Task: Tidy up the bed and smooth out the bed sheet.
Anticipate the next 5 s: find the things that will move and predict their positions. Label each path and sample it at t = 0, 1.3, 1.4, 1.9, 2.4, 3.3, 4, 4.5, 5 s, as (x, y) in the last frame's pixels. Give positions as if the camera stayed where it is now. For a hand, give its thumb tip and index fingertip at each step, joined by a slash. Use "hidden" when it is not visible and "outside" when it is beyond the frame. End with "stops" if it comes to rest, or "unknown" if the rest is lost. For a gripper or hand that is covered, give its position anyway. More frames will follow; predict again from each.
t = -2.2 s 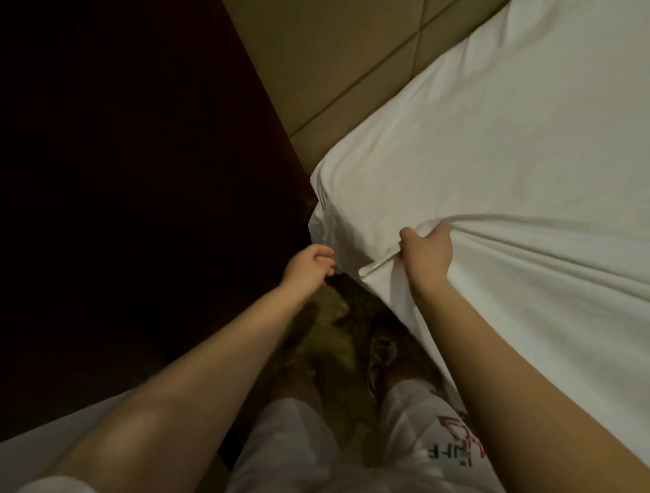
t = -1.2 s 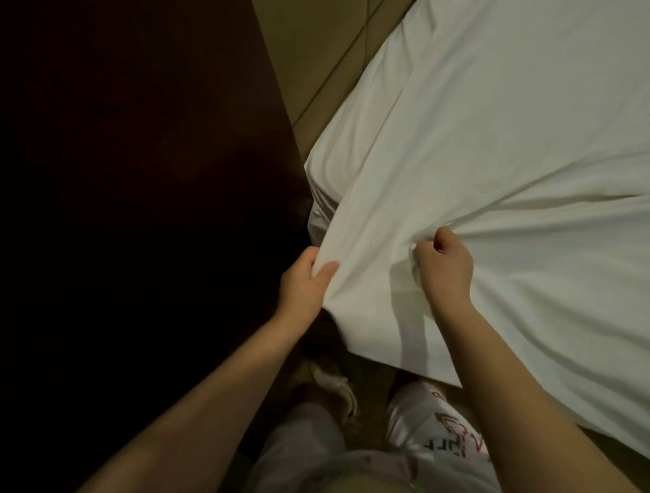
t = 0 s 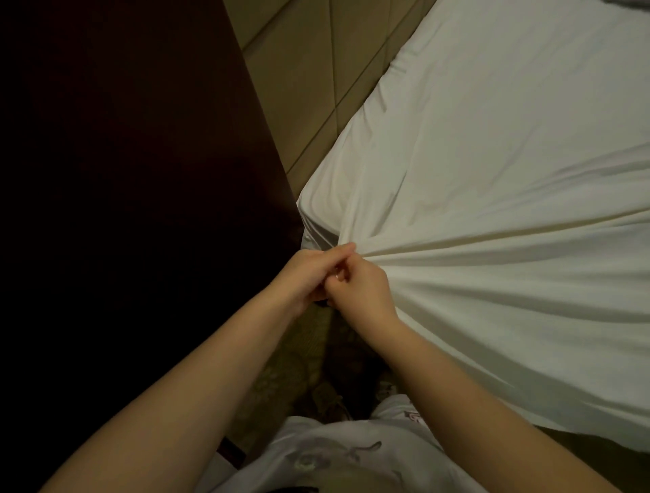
white bed sheet: (508, 183) (582, 295) (582, 296) (566, 302) (556, 303) (554, 293) (554, 289) (562, 300) (555, 262)
left hand: (352, 244)/(351, 266) (361, 308)/(354, 331) (352, 316)/(352, 333) (330, 310)/(338, 326) (324, 302)/(334, 313) (269, 267)/(276, 270) (282, 290)/(293, 302) (281, 287)/(286, 295) (277, 302)/(276, 291)
right hand: (330, 270)/(330, 271) (382, 361)/(387, 350) (394, 360)/(396, 355) (377, 352)/(384, 348) (376, 358)/(401, 371) (418, 351)/(419, 349) (408, 344)/(397, 342) (490, 408)/(484, 411) (467, 376)/(472, 376)

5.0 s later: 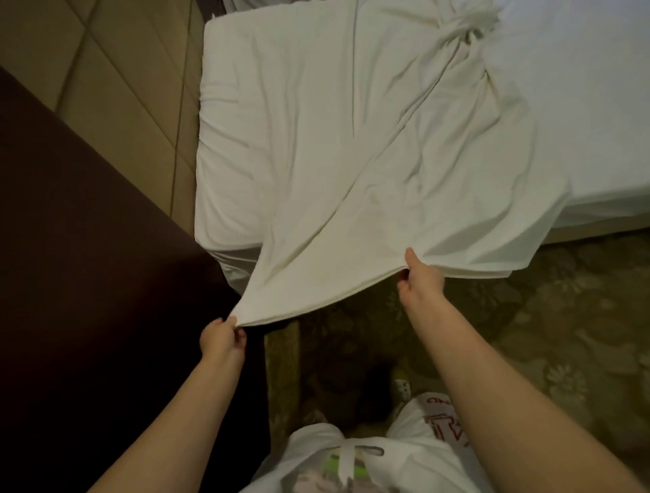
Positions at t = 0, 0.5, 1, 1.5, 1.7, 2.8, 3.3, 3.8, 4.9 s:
white bed sheet: (391, 142) (436, 132) (463, 119) (474, 111) (471, 119) (505, 109) (538, 106) (576, 123) (374, 130)
left hand: (236, 319)/(230, 314) (389, 249)/(402, 253) (382, 245)/(387, 245) (357, 253)/(362, 253) (360, 252)/(363, 252) (561, 189)/(570, 193) (567, 219)/(573, 221) (566, 234)/(578, 233) (507, 170)/(477, 152)
right hand: (400, 251)/(404, 252) (405, 251)/(404, 254) (474, 221)/(465, 224) (559, 216)/(548, 208) (565, 212)/(561, 200) (584, 194)/(583, 185) (643, 188)/(642, 176) outside (591, 137)/(588, 108)

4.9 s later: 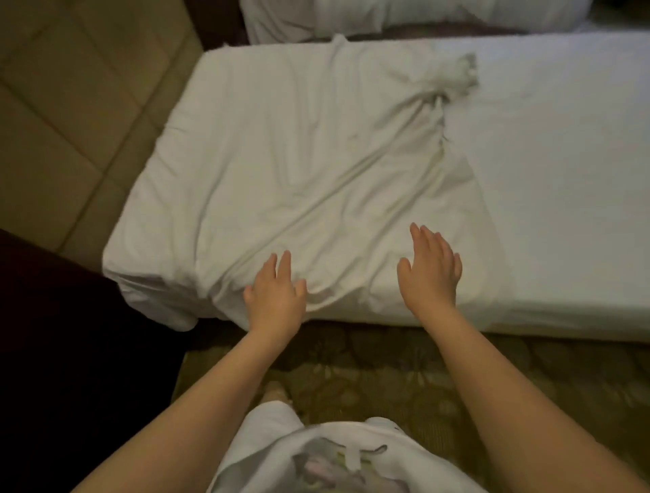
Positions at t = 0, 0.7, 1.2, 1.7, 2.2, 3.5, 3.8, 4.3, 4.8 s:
white bed sheet: (325, 183) (325, 183) (294, 200) (311, 201) (340, 208) (310, 185) (295, 202) (295, 219) (292, 218)
left hand: (300, 274)/(283, 247) (197, 210)/(188, 202) (175, 230)/(169, 236) (169, 232)/(155, 221) (275, 211)/(274, 212) (185, 180)/(182, 186) (177, 199)/(177, 206) (169, 221)/(168, 220) (165, 258)/(164, 259)
right hand: (407, 255)/(416, 222) (252, 179)/(252, 165) (200, 199)/(196, 191) (208, 204)/(207, 194) (301, 196)/(302, 191) (219, 143)/(216, 144) (194, 168)/(196, 170) stops

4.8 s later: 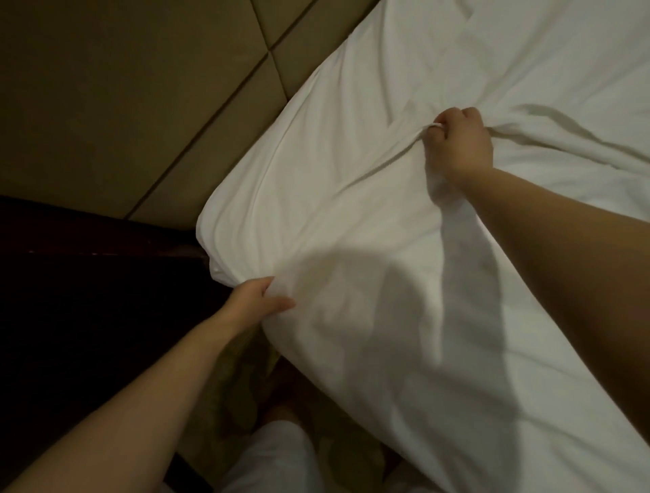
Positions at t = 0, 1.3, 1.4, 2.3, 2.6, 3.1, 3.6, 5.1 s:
white bed sheet: (477, 244) (532, 226) (526, 223) (520, 227) (522, 232) (504, 176) (495, 148) (525, 176)
left hand: (294, 294)/(291, 291) (622, 158)/(621, 152) (647, 141)/(648, 133) outside outside outside/(553, 1) outside (582, 16)/outside
right hand: (440, 123)/(440, 121) outside outside outside outside outside outside outside

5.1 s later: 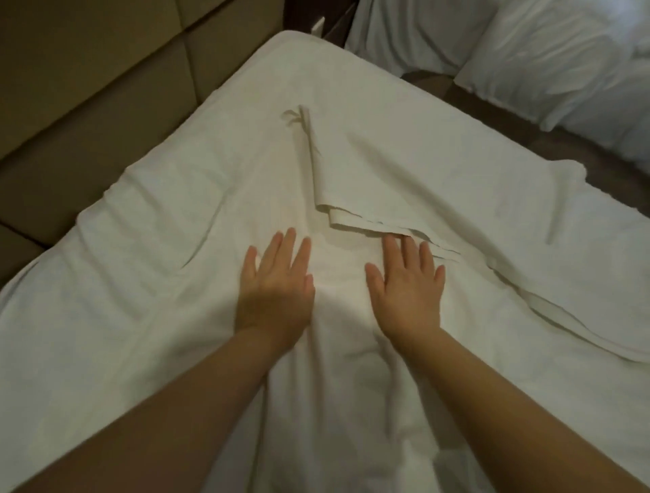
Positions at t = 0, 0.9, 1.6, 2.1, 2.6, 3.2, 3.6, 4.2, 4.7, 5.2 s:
white bed sheet: (355, 325) (374, 347) outside stops
left hand: (300, 276)/(300, 248) (298, 328)/(296, 286) unknown
right hand: (372, 264)/(389, 236) (442, 339)/(448, 302) unknown

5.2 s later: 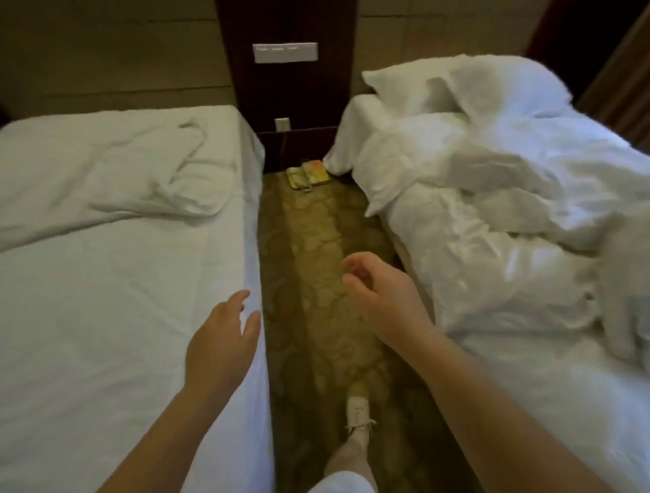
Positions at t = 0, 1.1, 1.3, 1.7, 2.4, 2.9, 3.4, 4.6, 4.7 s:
white bed sheet: (102, 178) (102, 178) (102, 178) (102, 178) (154, 113) (171, 110) (180, 111) (181, 120) (180, 124)
left hand: (256, 307)/(249, 287) (232, 96)/(220, 99) (218, 98)/(208, 101) (198, 101)/(191, 104) (200, 114)/(196, 123) (216, 119)/(217, 118) (220, 113)/(219, 112) (226, 127)/(226, 126) (226, 128)/(226, 127)
right hand: (345, 268)/(339, 257) (255, 74)/(250, 77) (238, 85)/(234, 88) (212, 96)/(209, 100) (195, 105)/(194, 105) (209, 104)/(210, 108) (219, 107)/(222, 107) (225, 111)/(229, 109) (225, 111)/(229, 112)

